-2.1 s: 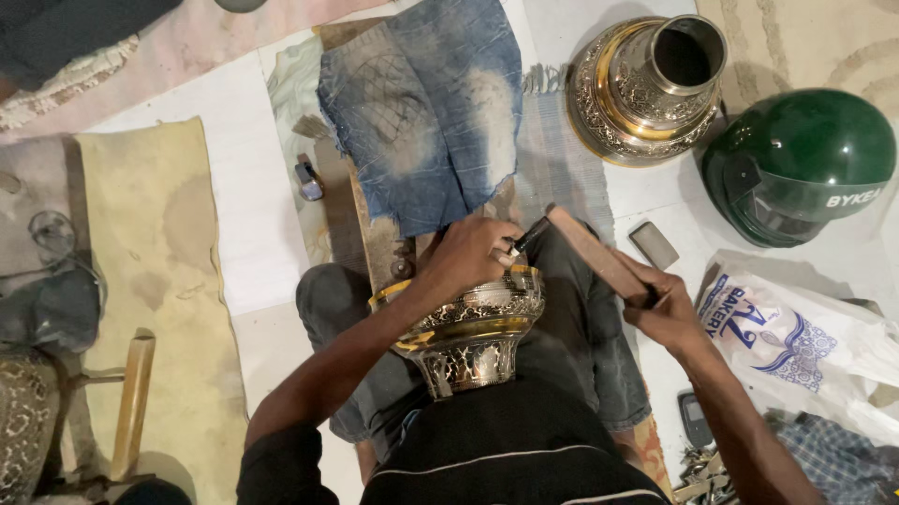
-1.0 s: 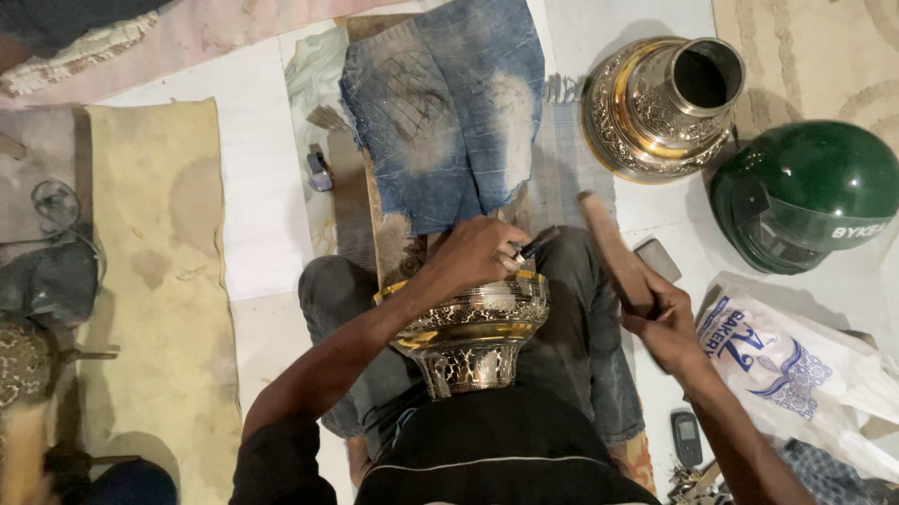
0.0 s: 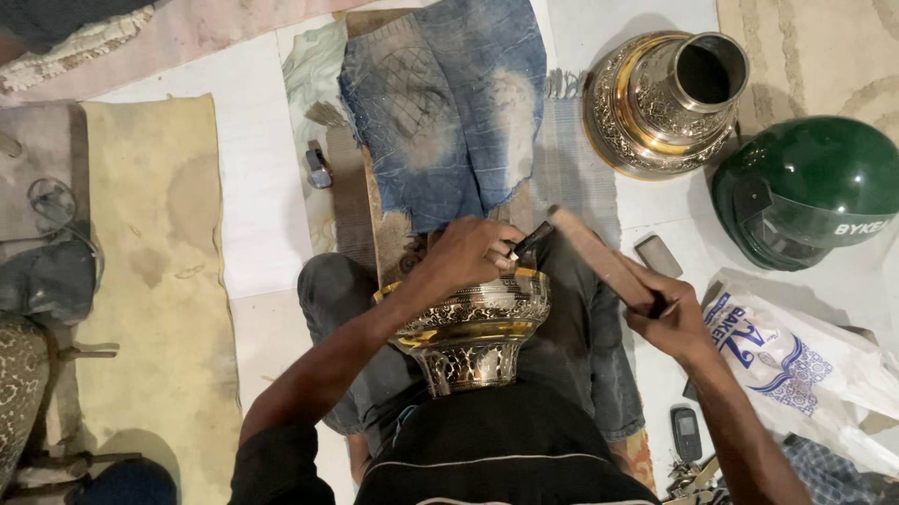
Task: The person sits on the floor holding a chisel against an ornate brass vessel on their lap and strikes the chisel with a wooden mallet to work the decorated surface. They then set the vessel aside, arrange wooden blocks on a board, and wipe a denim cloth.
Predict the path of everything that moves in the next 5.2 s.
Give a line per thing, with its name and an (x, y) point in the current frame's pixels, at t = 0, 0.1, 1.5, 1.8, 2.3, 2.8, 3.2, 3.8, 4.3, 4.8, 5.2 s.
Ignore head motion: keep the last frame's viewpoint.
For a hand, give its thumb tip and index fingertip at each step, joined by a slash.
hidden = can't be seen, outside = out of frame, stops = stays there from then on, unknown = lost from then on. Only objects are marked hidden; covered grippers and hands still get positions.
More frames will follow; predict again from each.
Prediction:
wooden mallet stick: (607, 264) (597, 263) (586, 256) (605, 250) (614, 254) (602, 251) (606, 245) (580, 255) (577, 258) (584, 248) (577, 250)
small metal chisel: (530, 241) (528, 244) (515, 245) (512, 245) (508, 243) (507, 243) (504, 245) (501, 242) (498, 245) (492, 241) (492, 240)
left hand: (492, 268)/(520, 243) (494, 267)/(519, 240) (480, 271)/(508, 240) (475, 269)/(504, 237) (476, 267)/(501, 231) (472, 270)/(500, 238) (470, 272)/(496, 238) (460, 270)/(491, 237) (459, 276)/(489, 242) (457, 269)/(483, 234) (455, 269)/(484, 240)
right hand: (628, 318)/(614, 261) (617, 310)/(617, 263) (611, 310)/(598, 265) (608, 309)/(611, 251) (605, 306)/(606, 251) (607, 309)/(608, 254) (606, 305)/(600, 256) (615, 307)/(598, 253) (612, 303)/(596, 252) (609, 300)/(598, 263) (617, 302)/(599, 246)

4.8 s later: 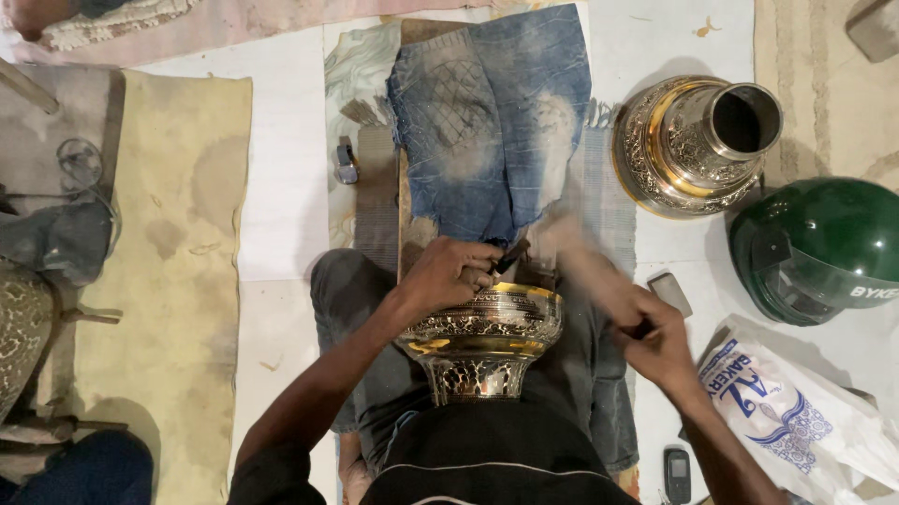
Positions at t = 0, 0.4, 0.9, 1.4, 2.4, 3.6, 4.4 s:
wooden mallet stick: (598, 276) (591, 278) (586, 277) (595, 270) (609, 261) (583, 257) (594, 242)
small metal chisel: (510, 258) (509, 257) (508, 258) (503, 256) (495, 256) (492, 258) (490, 261)
right hand: (616, 332)/(611, 293) (626, 334)/(614, 276) (623, 330)/(609, 272) (615, 320)/(607, 277) (609, 316)/(609, 255) (624, 309)/(606, 249) (597, 296)/(594, 229)

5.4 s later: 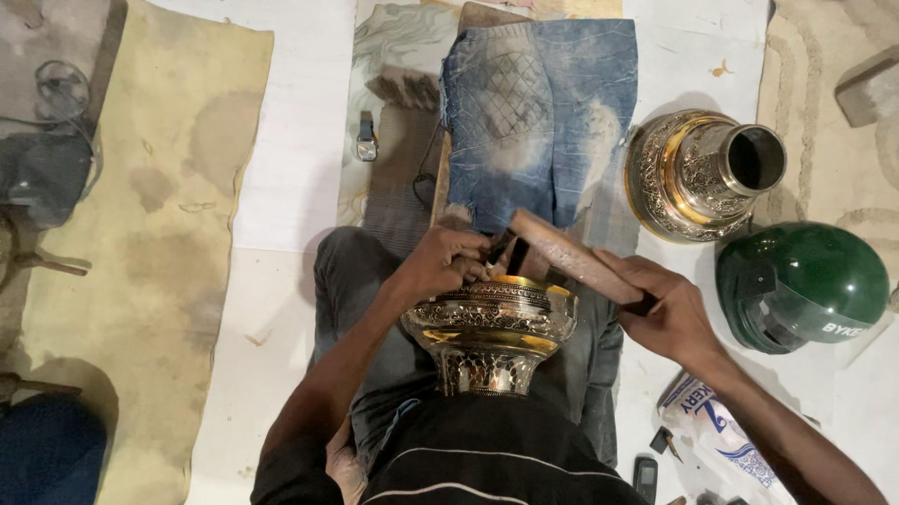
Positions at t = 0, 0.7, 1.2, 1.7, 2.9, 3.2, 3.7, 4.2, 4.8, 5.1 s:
wooden mallet stick: (580, 261) (577, 257) (583, 247) (603, 234) (568, 251) (593, 221) (572, 242) (560, 250) (561, 249) (606, 269)
small metal chisel: (497, 248) (496, 248) (492, 249) (487, 250) (482, 255) (480, 254) (479, 253) (480, 257) (473, 253) (454, 244)
left hand: (463, 269)/(494, 244) (462, 264)/(490, 244) (458, 267)/(490, 252) (456, 263)/(484, 252) (457, 265)/(484, 256) (455, 264)/(480, 254) (458, 266)/(485, 258) (455, 267)/(478, 255) (457, 269)/(477, 260) (455, 267)/(457, 237)
right hand: (625, 316)/(601, 256) (629, 311)/(601, 250) (619, 304)/(599, 237) (604, 282)/(599, 238) (634, 294)/(587, 239) (606, 284)/(600, 209) (634, 288)/(600, 229) (620, 294)/(580, 241) (621, 289)/(586, 236) (587, 324)/(571, 260)

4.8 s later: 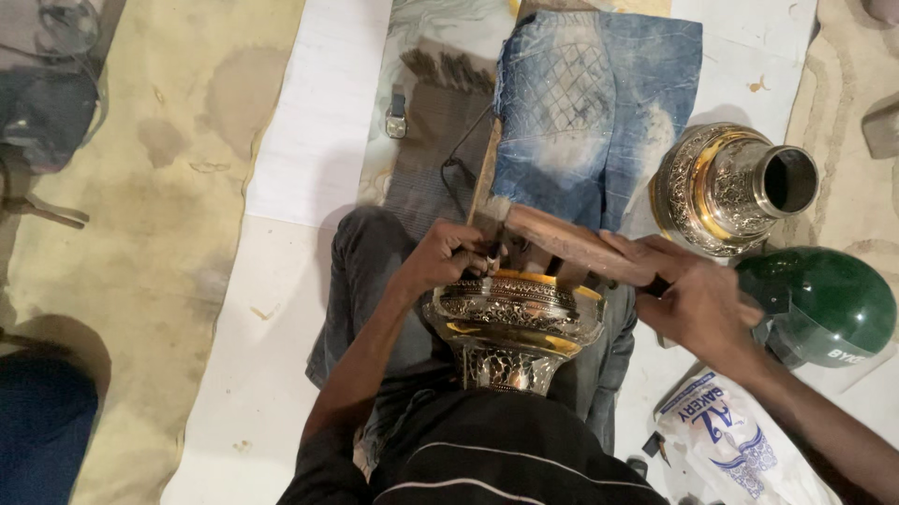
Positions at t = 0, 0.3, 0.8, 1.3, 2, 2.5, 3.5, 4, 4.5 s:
wooden mallet stick: (590, 251) (640, 278) (582, 283) (578, 250) (597, 246) (603, 251) (573, 264) (572, 263) (570, 256)
left hand: (477, 259)/(499, 252) (479, 258)/(484, 227) (470, 271)/(498, 243) (483, 268)/(504, 242) (485, 266)/(503, 247) (479, 264)/(499, 239) (471, 269)/(494, 244) (466, 264)/(485, 234) (463, 269)/(487, 243)
right hand: (647, 298)/(618, 241) (614, 330)/(603, 264) (600, 360)/(596, 329) (610, 300)/(615, 302) (620, 290)/(611, 274) (620, 284)/(614, 289) (601, 306)/(610, 306) (607, 304)/(612, 306) (606, 301)/(615, 302)

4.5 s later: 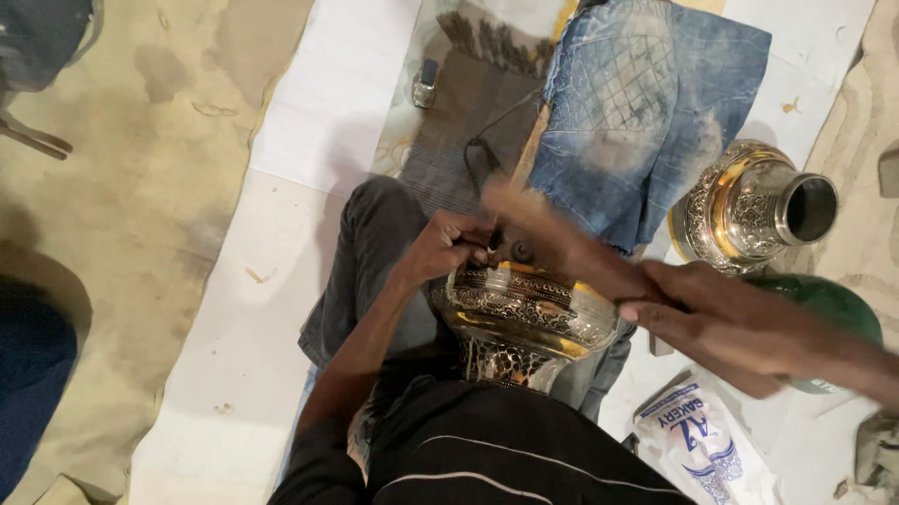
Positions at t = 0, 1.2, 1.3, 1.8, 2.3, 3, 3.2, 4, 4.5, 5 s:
wooden mallet stick: (590, 260) (582, 263) (592, 240) (582, 236) (581, 249) (573, 255) (573, 246) (660, 237) (639, 307) (625, 311)
small metal chisel: (494, 241) (489, 245) (490, 240) (485, 236) (486, 240) (479, 245) (480, 242) (411, 233) (423, 243) (427, 243)
ornate brass vessel: (525, 321) (525, 321) (525, 321) (525, 321) (525, 321) (525, 321) (525, 321) (525, 321) (511, 307) (512, 318)
left hand: (471, 254)/(500, 231) (463, 252)/(490, 231) (468, 255)/(490, 231) (472, 254)/(494, 234) (468, 253)/(491, 237) (465, 254)/(481, 246) (467, 256)/(488, 244) (416, 251)/(419, 236) (425, 248)/(430, 244) (438, 251)/(433, 230)
right hand: (624, 311)/(626, 311) (616, 316)/(629, 308) (615, 294)/(627, 288) (611, 276)/(613, 278) (608, 290)/(617, 291) (606, 298)/(623, 298) (607, 285)/(623, 290) (634, 354)/(629, 328) (589, 326)/(599, 316) (574, 325)/(583, 307)

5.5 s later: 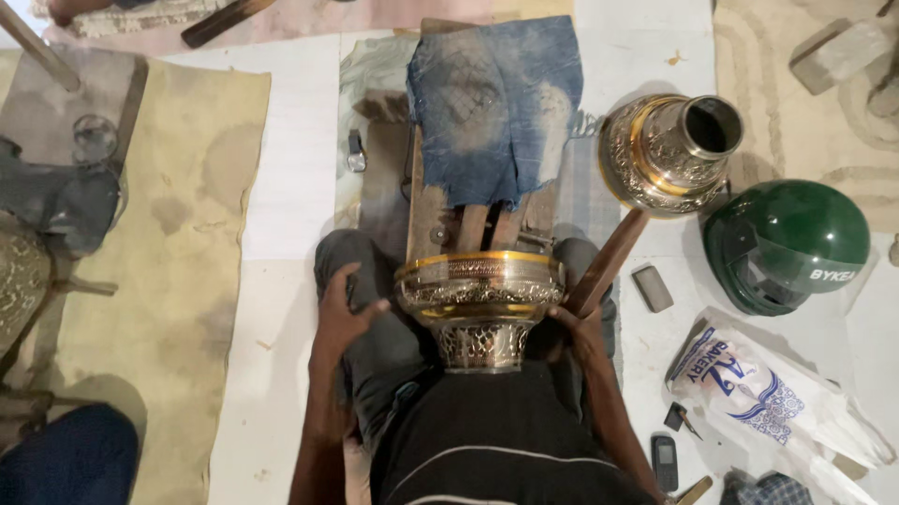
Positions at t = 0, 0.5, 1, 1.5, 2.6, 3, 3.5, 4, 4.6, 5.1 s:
wooden mallet stick: (601, 274) (604, 268) (597, 268) (601, 273) (568, 301) (618, 311) (604, 302) (585, 289) (609, 316) (610, 335)
ornate brass vessel: (482, 304) (480, 294) (475, 295) (474, 300) (466, 313) (469, 316) (469, 312) (468, 313) (470, 310) (464, 317)
left hand: (391, 300)/(360, 258) (469, 373)/(417, 317) (457, 348)/(462, 350) (476, 369)/(485, 371) (455, 393)/(473, 364) (405, 336)/(396, 334) (442, 389)/(421, 351) (443, 368)/(445, 363) (424, 296)/(428, 263) (546, 274)/(558, 243)
right hand: (551, 306)/(563, 297) (549, 301)/(563, 285) (542, 312)/(554, 302) (535, 308)/(554, 301) (533, 336)/(543, 314) (561, 336)/(579, 338) (550, 338)/(574, 298) (539, 330)/(551, 317) (567, 334)/(571, 341) (578, 361)/(593, 350)

